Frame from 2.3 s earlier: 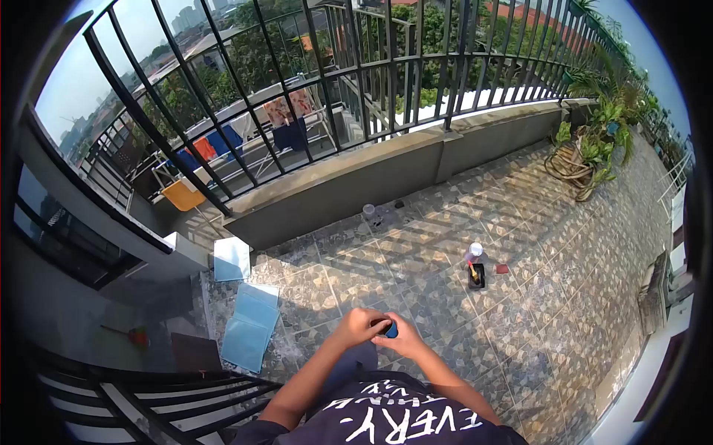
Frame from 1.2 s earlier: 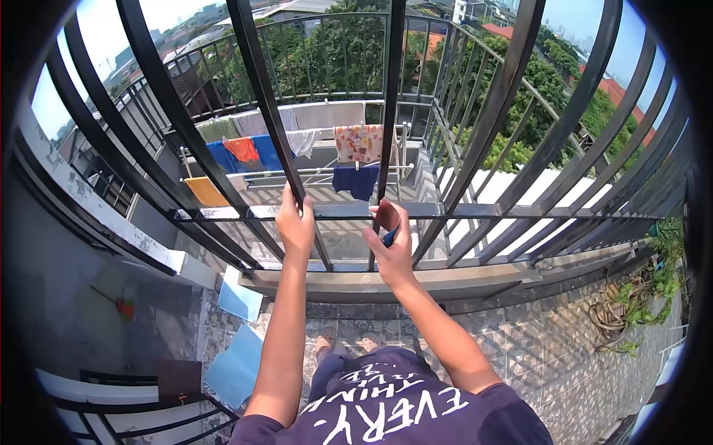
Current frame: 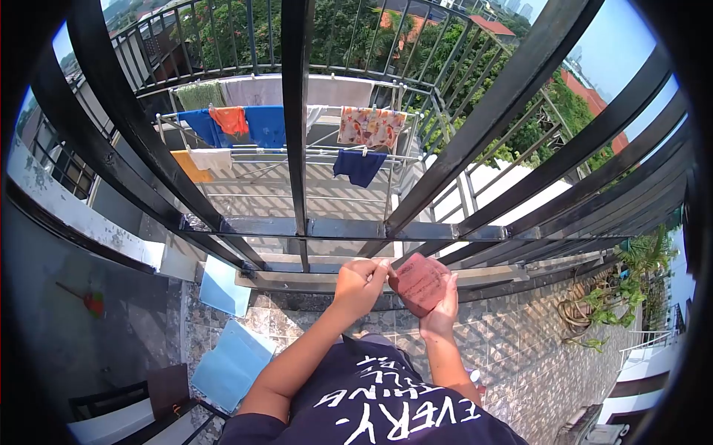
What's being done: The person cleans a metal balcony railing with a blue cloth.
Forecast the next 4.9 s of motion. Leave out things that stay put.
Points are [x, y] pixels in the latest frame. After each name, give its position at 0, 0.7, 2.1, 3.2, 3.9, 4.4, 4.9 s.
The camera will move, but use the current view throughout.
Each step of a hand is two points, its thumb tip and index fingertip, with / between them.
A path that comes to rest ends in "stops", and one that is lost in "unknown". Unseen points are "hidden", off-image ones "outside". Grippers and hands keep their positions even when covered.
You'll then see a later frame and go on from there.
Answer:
blue and reddish-brown sanding cloth: [419, 283] [394, 306] [401, 225] [444, 207] [552, 39] [536, 32] hidden
left hand: [393, 279]/[387, 255] [388, 320]/[390, 312] [420, 249]/[391, 197] [473, 217]/[437, 154] [580, 52]/outside [550, 56]/[522, 10] unknown
right hand: [459, 274]/[432, 261] [390, 281]/[399, 292] [435, 213]/[425, 223] [418, 220]/[422, 221] [412, 222]/[419, 220] [411, 224]/[418, 224] unknown

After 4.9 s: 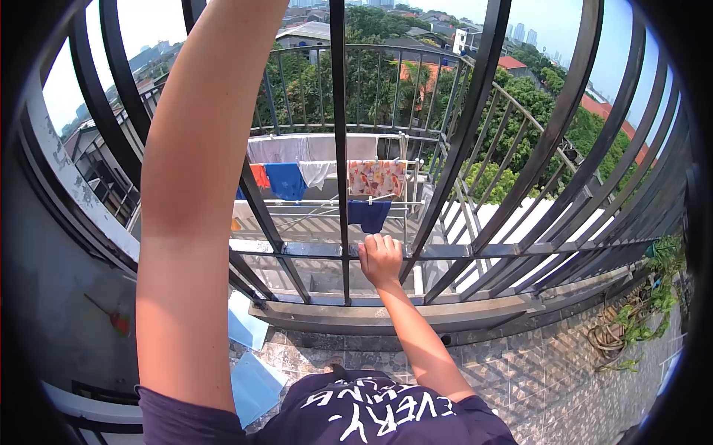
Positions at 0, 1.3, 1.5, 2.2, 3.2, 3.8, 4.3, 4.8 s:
blue and reddish-brown sanding cloth: hidden [348, 206] [345, 138] [340, 136] [350, 195] [319, 3] [326, 30] [333, 57]

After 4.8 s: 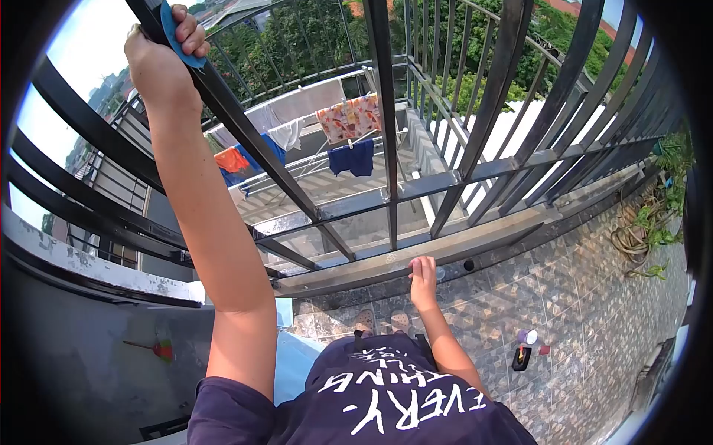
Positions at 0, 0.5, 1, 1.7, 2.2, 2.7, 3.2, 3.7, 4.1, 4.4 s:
blue and reddish-brown sanding cloth: [178, 37] [290, 182] [228, 113] [266, 157] [279, 169] [260, 148] [272, 159] [291, 183] [230, 109] [270, 199]
left hand: [148, 24]/[176, 19] [263, 157]/[287, 174] [200, 73]/[225, 98] [241, 124]/[262, 151] [253, 142]/[276, 164] [226, 121]/[261, 144] [234, 130]/[263, 147] [316, 175]/[271, 175] [256, 98]/[197, 100] [270, 209]/[272, 189]
right hand: [417, 260]/[412, 265] [420, 268]/[416, 274] [426, 256]/[420, 263] [452, 259]/[443, 267] [434, 258]/[424, 269] [450, 246]/[437, 256] [452, 238]/[440, 247] [416, 245]/[409, 257] [384, 242]/[381, 255] [353, 249]/[348, 254]

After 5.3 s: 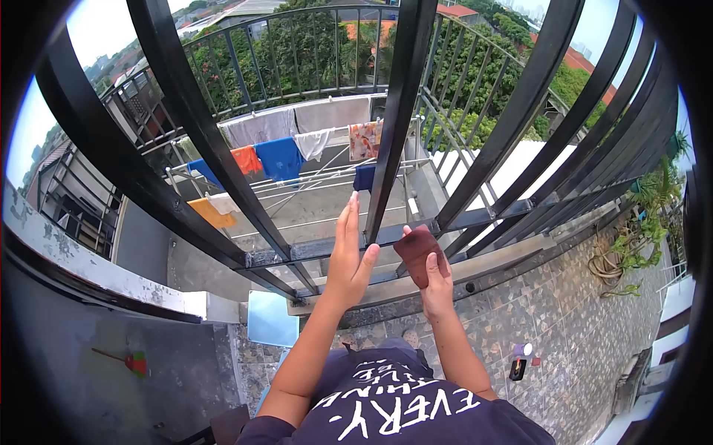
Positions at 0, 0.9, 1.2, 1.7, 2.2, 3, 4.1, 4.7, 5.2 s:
blue and reddish-brown sanding cloth: [420, 255] [383, 223] [370, 203] [374, 221] [376, 205] [396, 62] [390, 120] [375, 193] [399, 133]
left hand: [381, 247]/[357, 202] [371, 263]/[364, 234] [364, 273]/[362, 261] [333, 306]/[337, 298] [297, 302]/[304, 296] [271, 218]/[237, 199] [268, 197]/[269, 204] stops
right hand: [431, 250]/[416, 230] [364, 246]/[370, 196] [343, 217]/[355, 194] [350, 216]/[353, 211] [351, 198]/[363, 197] [362, 54]/[388, 58] [356, 138]/[376, 129] [354, 191]/[370, 186] [361, 122]/[377, 114]

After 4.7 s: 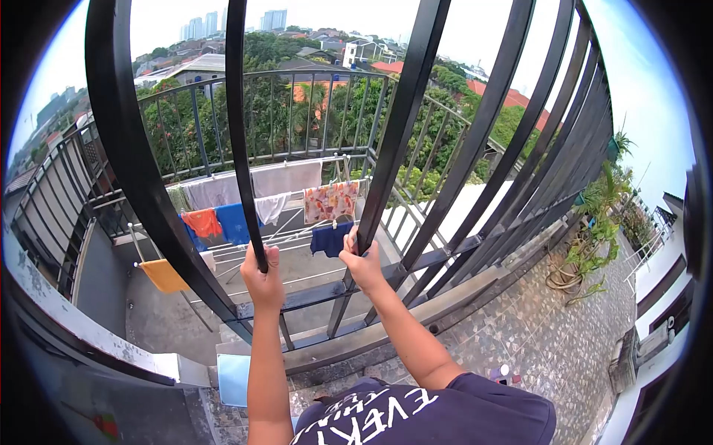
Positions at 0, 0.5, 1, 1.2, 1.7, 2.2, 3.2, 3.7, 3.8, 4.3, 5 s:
blue and reddish-brown sanding cloth: [358, 241] [382, 192] [404, 109] [419, 58] [405, 103] hidden hidden hidden [404, 84] [364, 233] [392, 138]
right hand: [341, 242]/[353, 236] [353, 185]/[366, 178] [387, 96]/[399, 95] [396, 50]/[406, 47] [387, 85]/[393, 78] outside unknown

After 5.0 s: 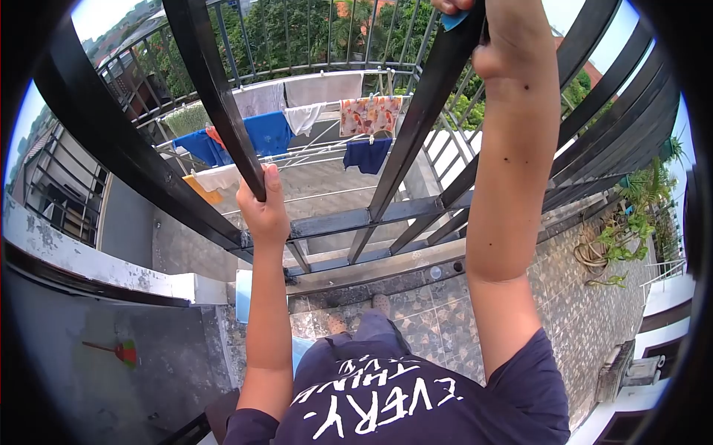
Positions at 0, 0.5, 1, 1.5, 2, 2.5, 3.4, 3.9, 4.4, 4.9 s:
blue and reddish-brown sanding cloth: [455, 18] [392, 160] [383, 180] [376, 200] [412, 214] [430, 208] [407, 212] [412, 209] [395, 205] [398, 199]
right hand: outside [368, 146]/[386, 160] [360, 173]/[376, 182] [364, 208]/[368, 190] [402, 231]/[391, 201] [417, 227]/[405, 192] [383, 223]/[383, 192] [401, 226]/[397, 192] [377, 225]/[383, 188] [385, 225]/[384, 193]

